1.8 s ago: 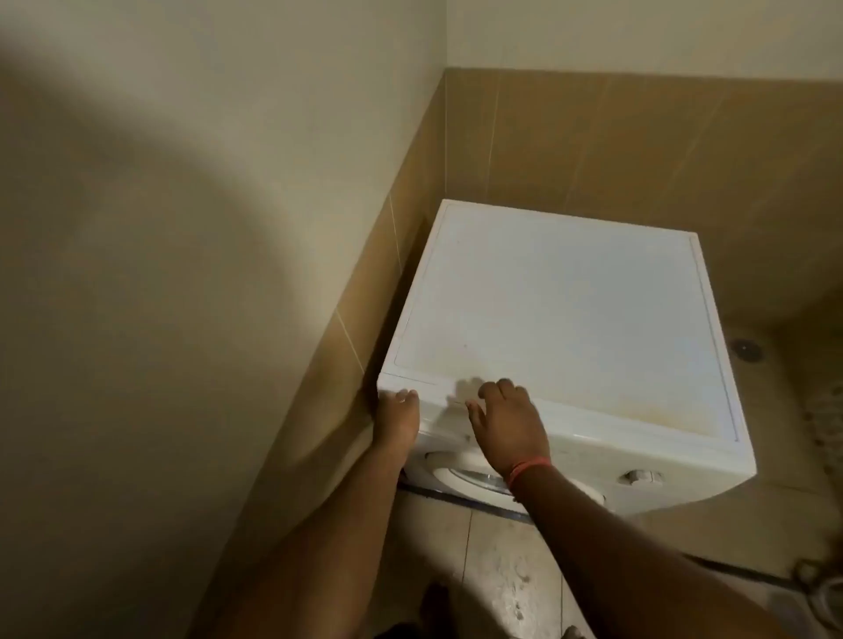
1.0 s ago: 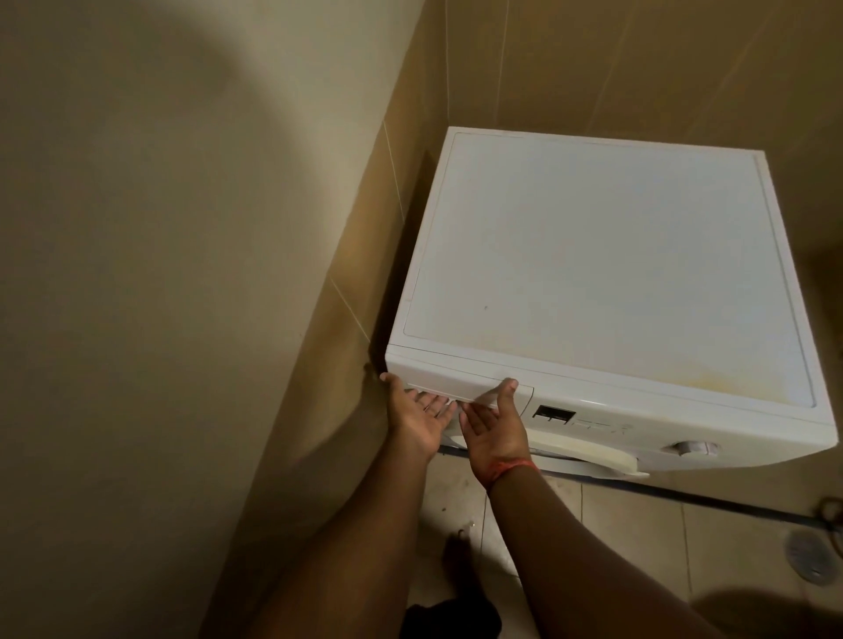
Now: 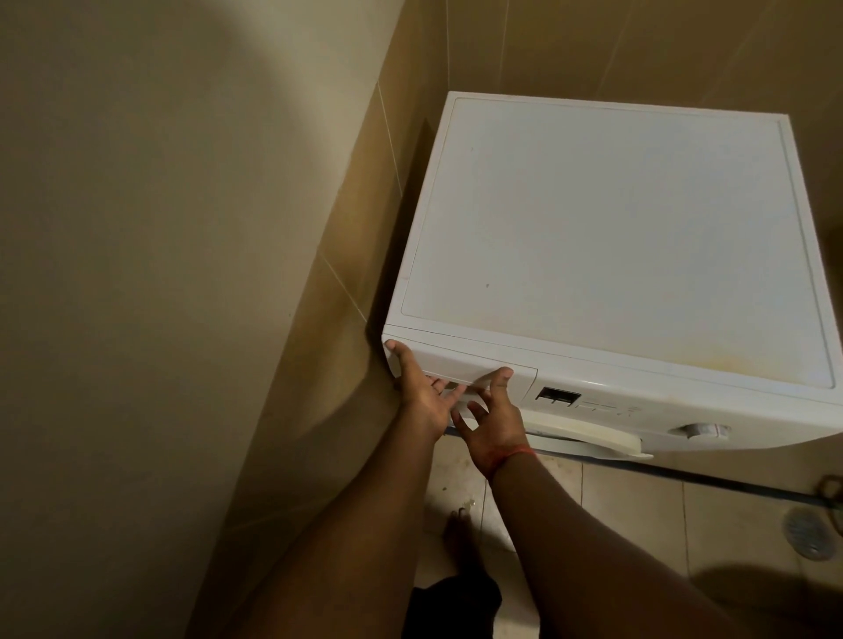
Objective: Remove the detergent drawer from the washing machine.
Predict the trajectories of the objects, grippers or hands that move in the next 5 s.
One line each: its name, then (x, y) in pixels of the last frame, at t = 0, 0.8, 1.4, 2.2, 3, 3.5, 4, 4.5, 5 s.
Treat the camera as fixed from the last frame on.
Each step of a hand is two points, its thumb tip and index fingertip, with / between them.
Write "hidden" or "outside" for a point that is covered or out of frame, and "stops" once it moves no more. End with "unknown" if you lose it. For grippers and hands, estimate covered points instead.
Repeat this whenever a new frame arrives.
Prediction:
white detergent drawer with blue insert: (458, 370) (453, 402) (447, 420) (443, 416) (447, 410) (447, 410) (440, 422) (445, 452) (541, 520)
left hand: (396, 339)/(423, 351) (379, 403)/(406, 408) (368, 441)/(397, 438) (431, 432)/(415, 447) (440, 447)/(413, 448) (440, 448)/(414, 447) (421, 469)/(400, 469) (428, 510)/(420, 503) (513, 569)/(505, 542)
right hand: (503, 367)/(477, 377) (488, 441)/(468, 445) (475, 483)/(462, 482) (438, 416)/(454, 386) (439, 428)/(443, 398) (429, 427)/(443, 397) (431, 448)/(436, 414) (447, 481)/(443, 440) (602, 531)/(603, 515)

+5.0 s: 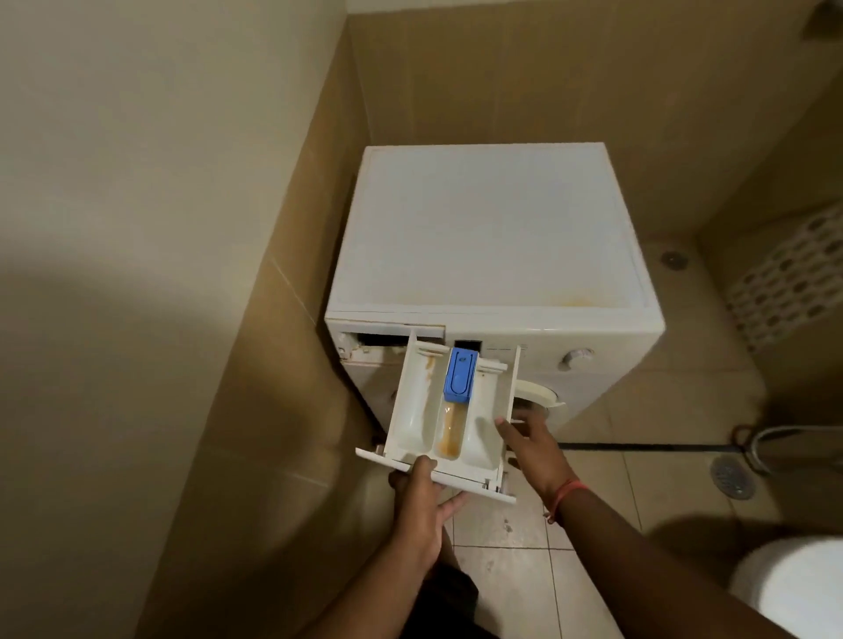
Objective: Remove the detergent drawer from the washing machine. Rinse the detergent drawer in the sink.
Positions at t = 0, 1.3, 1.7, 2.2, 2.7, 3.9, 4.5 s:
white detergent drawer with blue insert: (452, 419) outside hidden hidden hidden hidden hidden
left hand: (437, 462)/(432, 451) outside unknown
right hand: (496, 419)/(502, 416) outside unknown

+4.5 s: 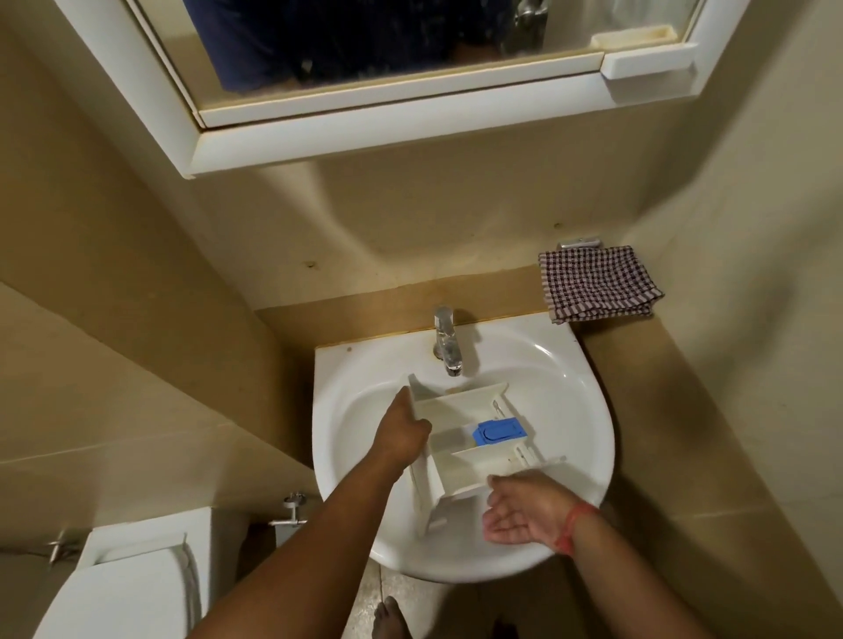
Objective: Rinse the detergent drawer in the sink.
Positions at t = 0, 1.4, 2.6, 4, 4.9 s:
left hand: (424, 423)/(424, 392) (427, 419)/(423, 396) (424, 415)/(402, 388) (422, 412)/(399, 383) (442, 405)/(414, 368)
right hand: (486, 483)/(488, 507) (492, 325)/(482, 314) (446, 435)/(459, 438) (454, 442)/(464, 422) (446, 436)/(455, 428)

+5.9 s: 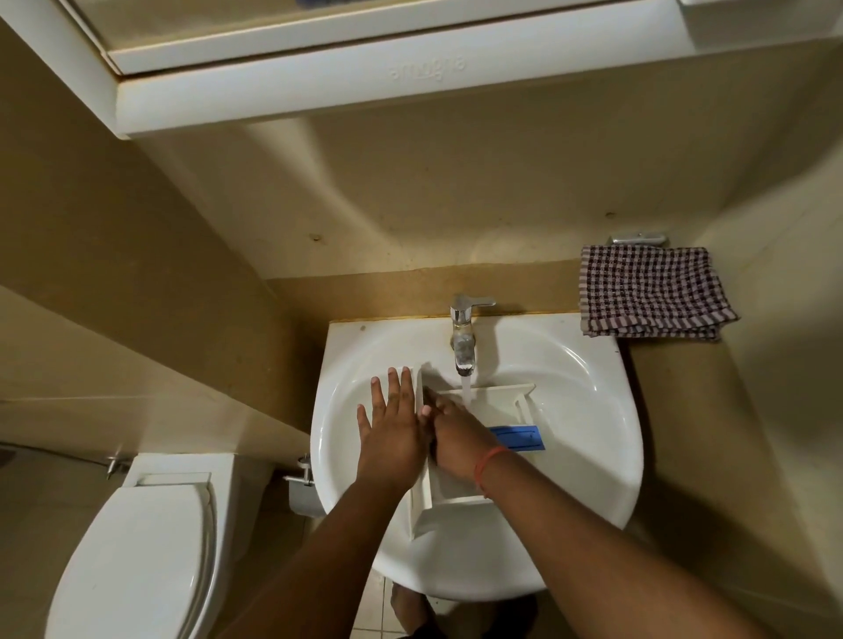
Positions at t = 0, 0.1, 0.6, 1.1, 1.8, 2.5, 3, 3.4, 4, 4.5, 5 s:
white detergent drawer with blue insert: (470, 447) (471, 446) (471, 446) (469, 447) (470, 445) (470, 449) (471, 449) (469, 446) (472, 446) (479, 446) (492, 445)
left hand: (422, 405)/(402, 367) (417, 404)/(400, 367) (415, 406)/(405, 361) (432, 413)/(425, 358) (429, 411)/(417, 361) (428, 407)/(417, 363) (427, 405)/(416, 363) (427, 406)/(416, 363) (429, 404)/(417, 362) (431, 422)/(413, 376) (425, 428)/(430, 385)
right hand: (428, 432)/(418, 389) (435, 444)/(414, 410) (422, 425)/(411, 398) (424, 458)/(430, 446) (446, 432)/(447, 391) (482, 432)/(493, 434) (470, 428)/(482, 430) (467, 394)/(453, 390) (442, 468)/(435, 467) (532, 412)/(535, 413) (541, 427)/(549, 425)

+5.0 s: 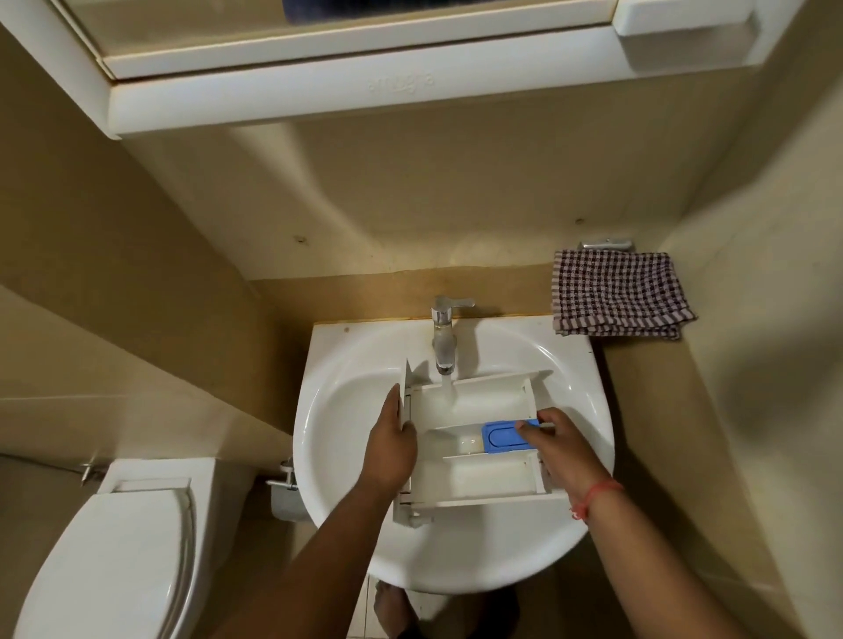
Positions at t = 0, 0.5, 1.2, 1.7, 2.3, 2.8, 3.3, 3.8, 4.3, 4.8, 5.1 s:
white detergent drawer with blue insert: (472, 441) (464, 443) (469, 460) (451, 494) (450, 483) (459, 464) (438, 455) (435, 434) (439, 430) (444, 424) (444, 425)
left hand: (406, 425)/(411, 383) (401, 426)/(405, 386) (403, 397)/(393, 390) (375, 452)/(375, 445) (399, 479)/(402, 477) (416, 498)/(404, 480) (437, 508)/(428, 499) (406, 471)/(389, 477) (374, 432)/(360, 405) (399, 427)/(401, 394) (402, 430)/(404, 394)
right hand: (518, 424)/(526, 422) (515, 418)/(523, 413) (516, 417)/(519, 424) (473, 437)/(483, 440) (453, 415)/(453, 419) (557, 432)/(534, 437) (486, 393)/(496, 371) (494, 401)/(513, 350) (508, 400)/(524, 351) (429, 430)/(428, 411) (413, 406)/(416, 394)

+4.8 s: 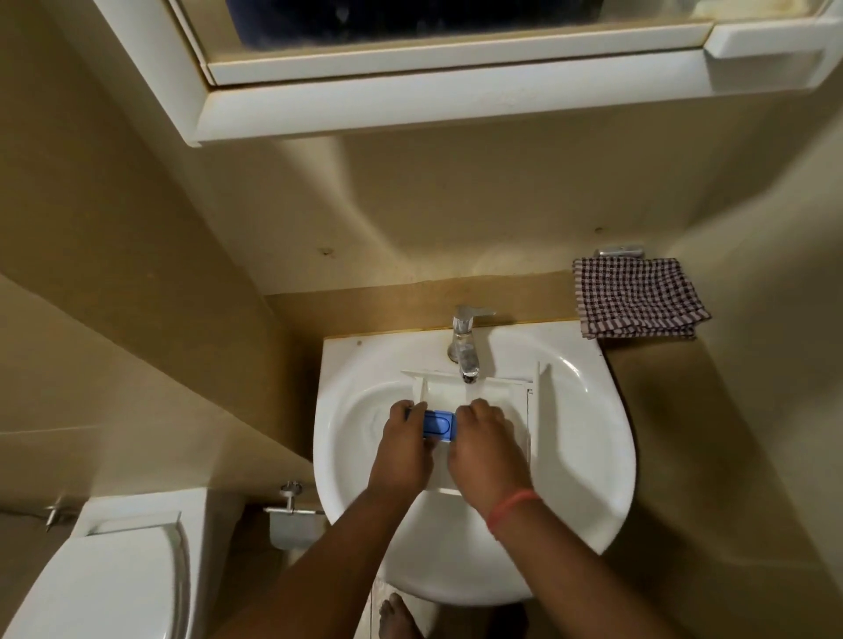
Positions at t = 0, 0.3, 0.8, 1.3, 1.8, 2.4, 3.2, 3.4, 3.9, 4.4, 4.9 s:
white detergent drawer with blue insert: (474, 432) (472, 433) (470, 440) (467, 440) (467, 441) (470, 440) (473, 445) (471, 444) (470, 444) (495, 451) (499, 452)
left hand: (427, 438)/(425, 405) (430, 441)/(427, 405) (427, 440)/(430, 414) (426, 446)/(427, 415) (426, 450)/(426, 418) (428, 449)/(429, 423) (426, 453)/(425, 419) (425, 454)/(424, 420) (421, 452)/(420, 418) (435, 423)/(444, 383) (432, 413)/(439, 400)
right hand: (463, 438)/(458, 420) (441, 416)/(440, 404) (432, 417)/(447, 412) (438, 429)/(468, 421) (443, 429)/(461, 417) (449, 419)/(448, 375) (470, 432)/(476, 442) (475, 447)/(470, 457) (512, 394)/(502, 368) (535, 441)/(562, 404) (550, 484)/(579, 488)

